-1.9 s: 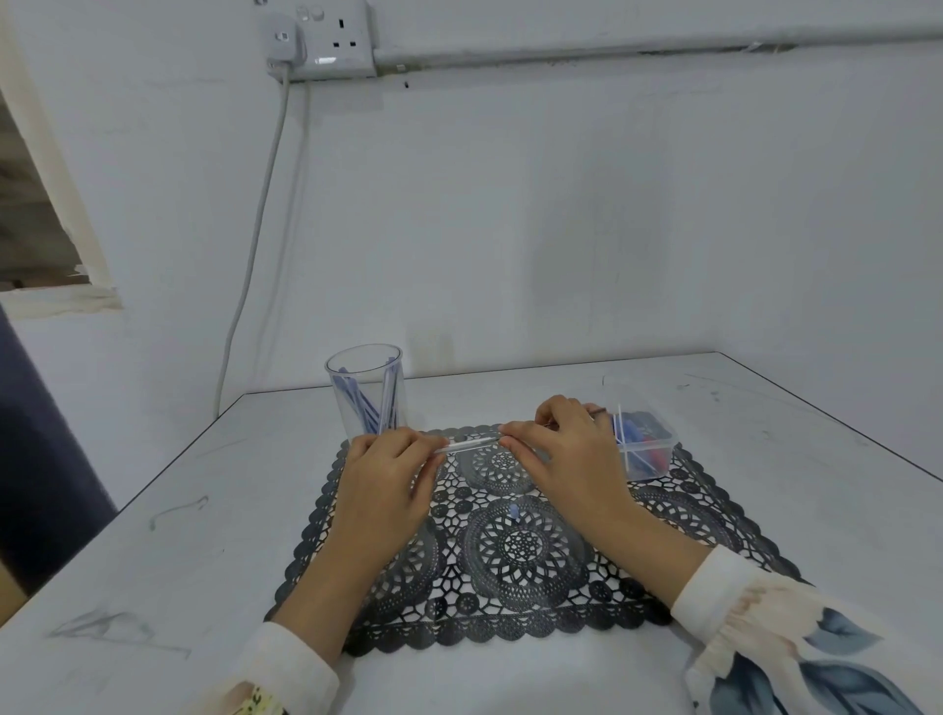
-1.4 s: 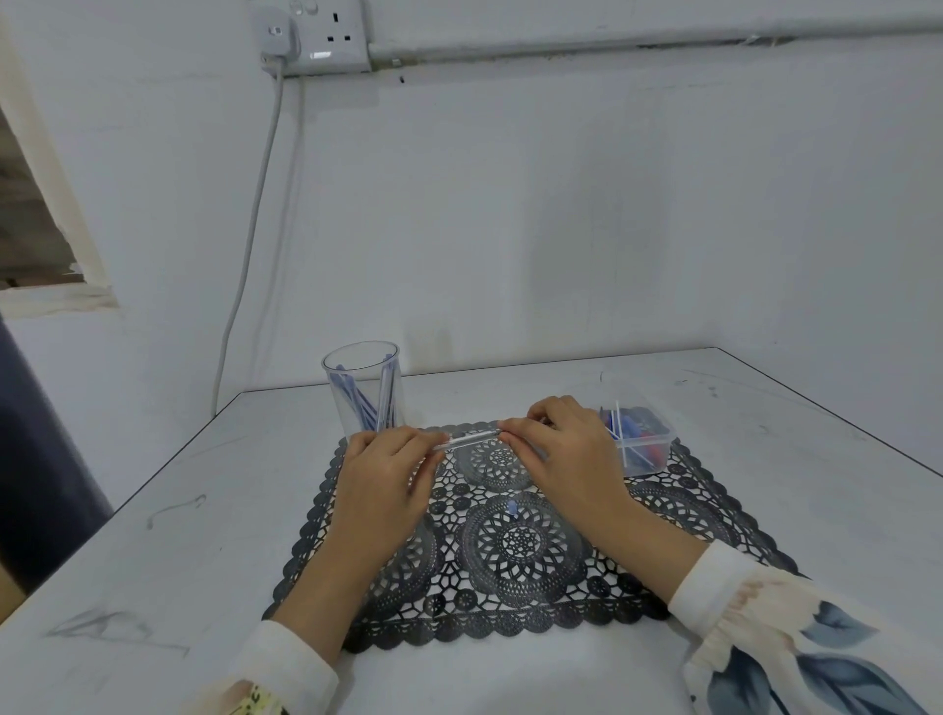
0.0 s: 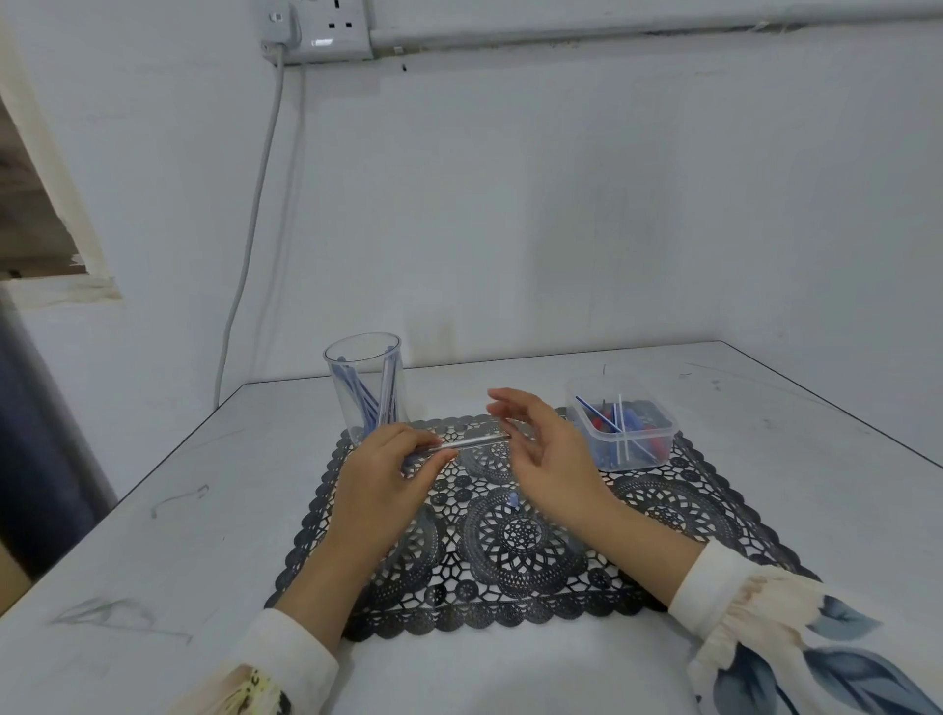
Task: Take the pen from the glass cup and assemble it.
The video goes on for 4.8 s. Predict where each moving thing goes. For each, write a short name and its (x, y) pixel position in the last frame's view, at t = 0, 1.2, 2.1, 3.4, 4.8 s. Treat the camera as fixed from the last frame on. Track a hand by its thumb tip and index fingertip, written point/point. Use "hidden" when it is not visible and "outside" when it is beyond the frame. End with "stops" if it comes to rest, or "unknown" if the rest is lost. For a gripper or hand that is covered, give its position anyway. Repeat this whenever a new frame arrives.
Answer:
small blue pen end plug: (511, 498) (518, 462) (508, 431) (513, 425) (505, 435)
right hand: (518, 443)/(487, 393) (520, 456)/(497, 443) (510, 433)/(495, 420) (511, 418)/(507, 441) (504, 430)/(506, 458)

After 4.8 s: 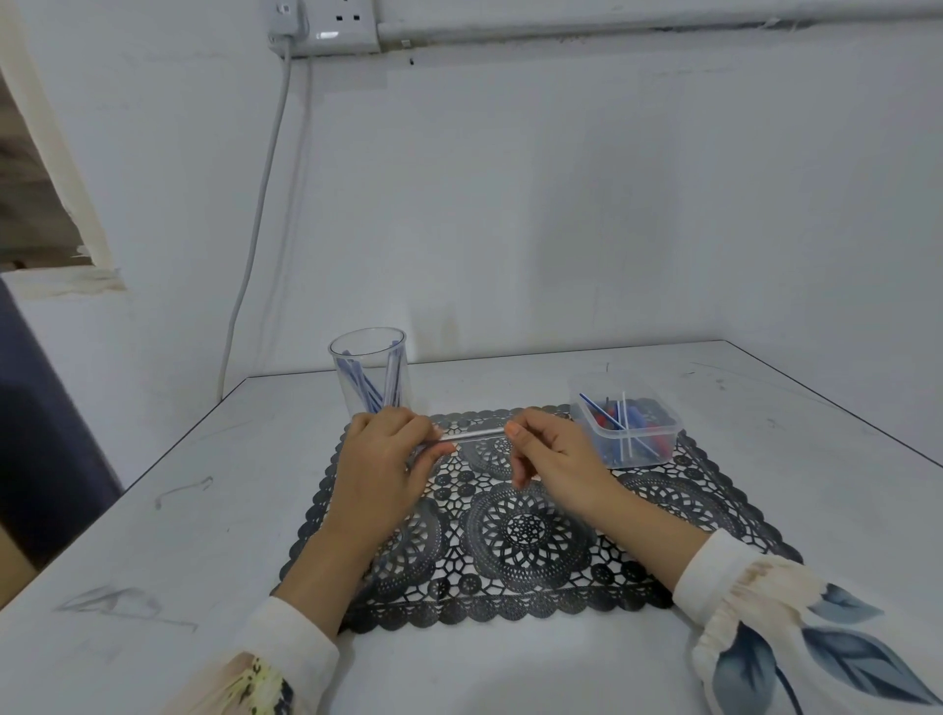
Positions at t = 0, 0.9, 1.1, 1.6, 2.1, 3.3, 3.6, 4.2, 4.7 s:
clear pen with blue cap: (449, 438) (334, 495) (324, 503) (355, 516) (364, 517) (370, 523) stops
clear pen with grey cap: hidden hidden hidden hidden hidden hidden hidden (360, 367) (387, 333)
left hand: (451, 441)/(435, 444) (354, 478)/(325, 503) (339, 485)/(315, 507) (372, 495)/(345, 503) (377, 499)/(354, 504) (358, 464)/(351, 440) (360, 464)/(353, 440) (359, 464)/(352, 440) (375, 407)/(341, 377)
right hand: (509, 425)/(511, 453) (479, 491)/(479, 449) (478, 492)/(479, 450) (478, 492)/(479, 450) (478, 492)/(479, 451) (374, 325)/(348, 338) (354, 350)/(356, 343) (350, 323)/(358, 324) (432, 275)/(418, 268)

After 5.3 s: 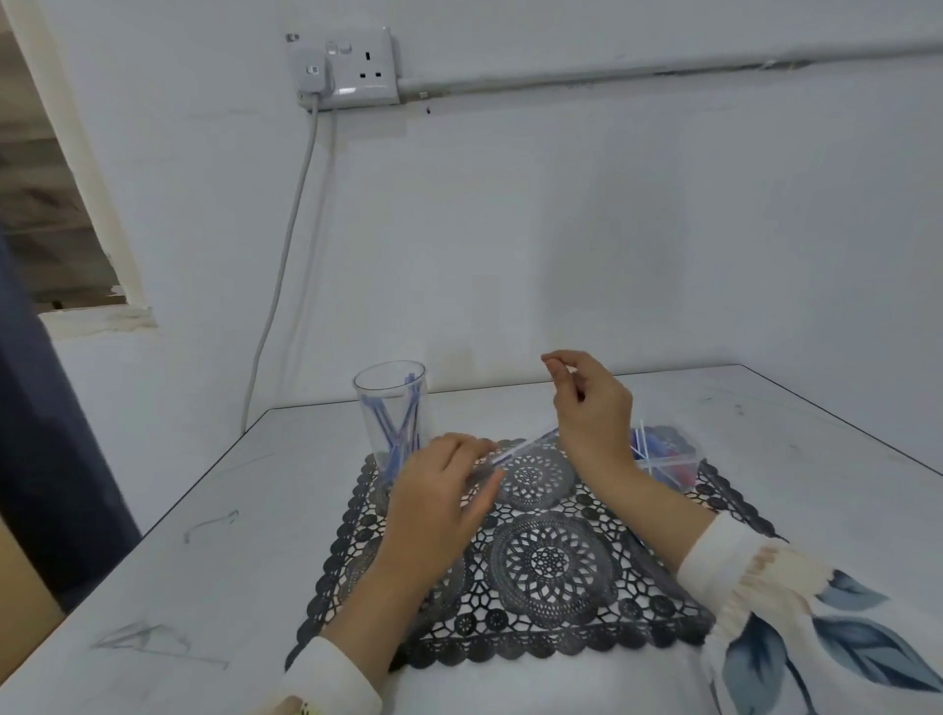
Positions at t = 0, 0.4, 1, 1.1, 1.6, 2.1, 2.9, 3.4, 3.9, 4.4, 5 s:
clear pen with grey cap: (513, 451) (494, 461) (493, 465) (492, 466) (491, 472) (484, 472) (486, 478) (493, 479) (483, 478) (482, 471) (474, 479)
left hand: (499, 468)/(494, 447) (471, 464)/(473, 461) (473, 467)/(475, 463) (470, 467)/(474, 468) (452, 481)/(461, 500) (446, 482)/(456, 497) (461, 472)/(459, 496) (468, 475)/(464, 499) (461, 474)/(459, 495) (461, 471)/(460, 480) (462, 488)/(456, 482)
right hand: (554, 358)/(544, 359) (547, 438)/(535, 455) (546, 444)/(554, 475) (546, 443)/(561, 476) (542, 454)/(541, 466) (535, 460)/(529, 462) (535, 473)/(530, 464) (546, 476)/(539, 460) (560, 479)/(521, 443) (564, 489)/(539, 458) (556, 493)/(531, 473)

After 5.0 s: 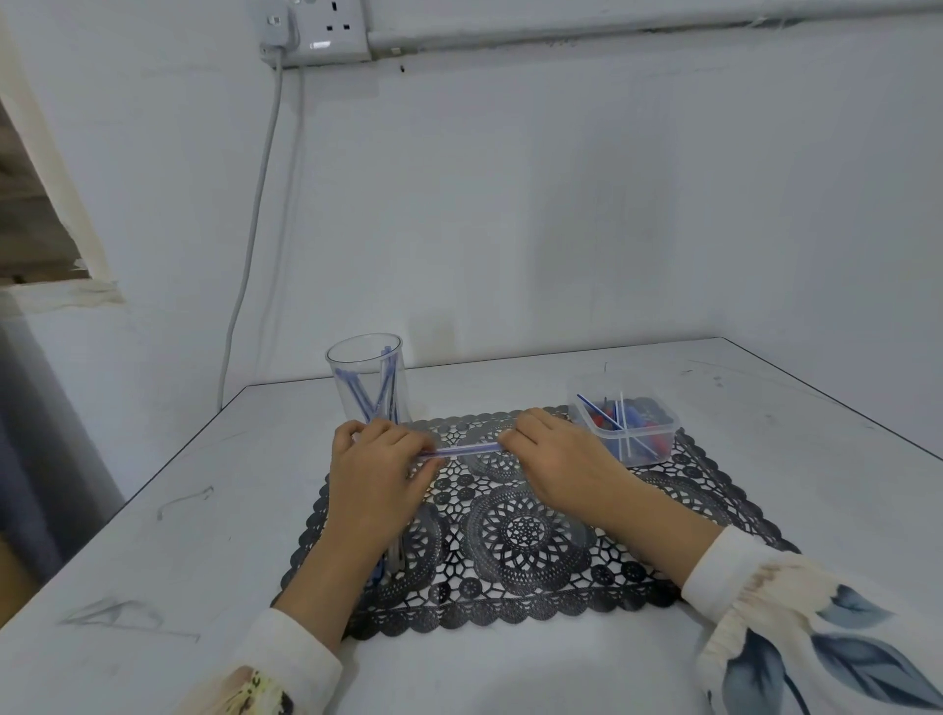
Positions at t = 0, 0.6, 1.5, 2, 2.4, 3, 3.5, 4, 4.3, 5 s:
clear pen with grey cap: (449, 451) (449, 450) (431, 441) (435, 444) (451, 455) (452, 459) (437, 456) stops
blue ink refill: hidden hidden (447, 433) (455, 436) (466, 452) (470, 458) (496, 441) (586, 472) stops
small blue pen end plug: (504, 444) (504, 437) (532, 491) (541, 489) stops
left hand: (438, 460)/(431, 454) (440, 466)/(434, 455) (412, 458)/(409, 452) (419, 462)/(416, 454) (434, 475)/(432, 465) (434, 475)/(433, 463) (425, 471)/(419, 461) stops
right hand: (532, 464)/(507, 445) (521, 441)/(498, 428) (531, 483)/(514, 478) (521, 454)/(514, 444) (524, 455)/(501, 417) (516, 465)/(522, 455) (573, 442)/(551, 429) (579, 453)/(564, 449) (588, 463)/(570, 454) (603, 413)/(616, 406)

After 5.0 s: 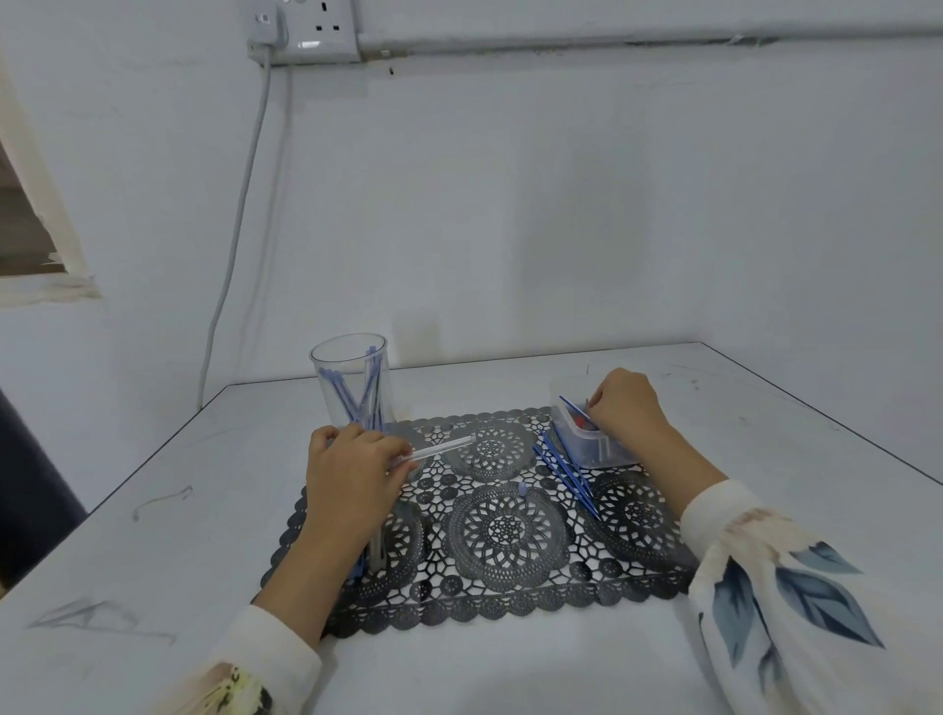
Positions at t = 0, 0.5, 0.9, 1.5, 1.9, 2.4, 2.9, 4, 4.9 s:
clear pen with grey cap: (421, 454) (421, 452) (421, 452) (420, 454) (422, 449) (424, 450) (425, 451) (437, 450) (445, 458)
white pen refill: (594, 420) (591, 407) (582, 379) (520, 407) (509, 418) (509, 419) (505, 421) (480, 431) (458, 452)
left hand: (409, 467)/(404, 459) (407, 466)/(402, 458) (408, 467)/(403, 459) (412, 469)/(405, 460) (412, 462)/(405, 457) (414, 464)/(408, 458) (417, 466)/(411, 459) (428, 470)/(422, 458) (447, 463)/(438, 461)
right hand: (584, 414)/(597, 408) (587, 410)/(600, 401) (595, 389)/(587, 381) (518, 414)/(512, 404) (533, 420)/(489, 411) (548, 435)/(488, 412) (545, 439)/(485, 414) (502, 419)/(507, 412) (521, 461)/(458, 415)

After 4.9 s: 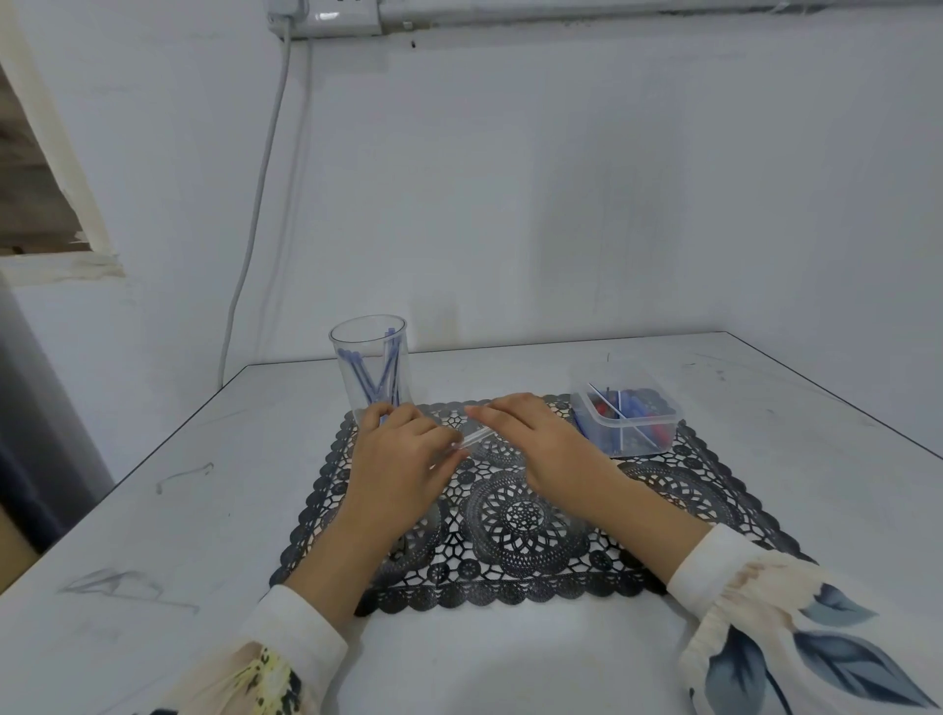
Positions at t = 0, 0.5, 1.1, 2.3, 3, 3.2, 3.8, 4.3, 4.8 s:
clear pen with grey cap: (463, 442) (454, 433) (452, 434) (461, 438) (460, 435) (459, 434) (454, 426) (449, 423) (433, 417)
small blue pen end plug: (541, 476) (541, 476) (532, 478) (521, 419) (517, 418) (516, 415) (517, 425) (512, 421) (486, 399)
left hand: (465, 447)/(456, 445) (448, 448)/(440, 438) (446, 447)/(438, 439) (448, 456)/(444, 443) (450, 452)/(444, 440) (452, 450)/(444, 439) (447, 422)/(437, 418) (446, 421)/(433, 419) (427, 426)/(417, 423)
right hand: (540, 448)/(477, 399) (563, 419)/(536, 424) (526, 478)/(516, 481) (517, 408)/(508, 387) (516, 408)/(525, 435) (513, 410)/(514, 427) (513, 406)/(534, 448) (511, 409)/(523, 442) (495, 443)/(492, 425)

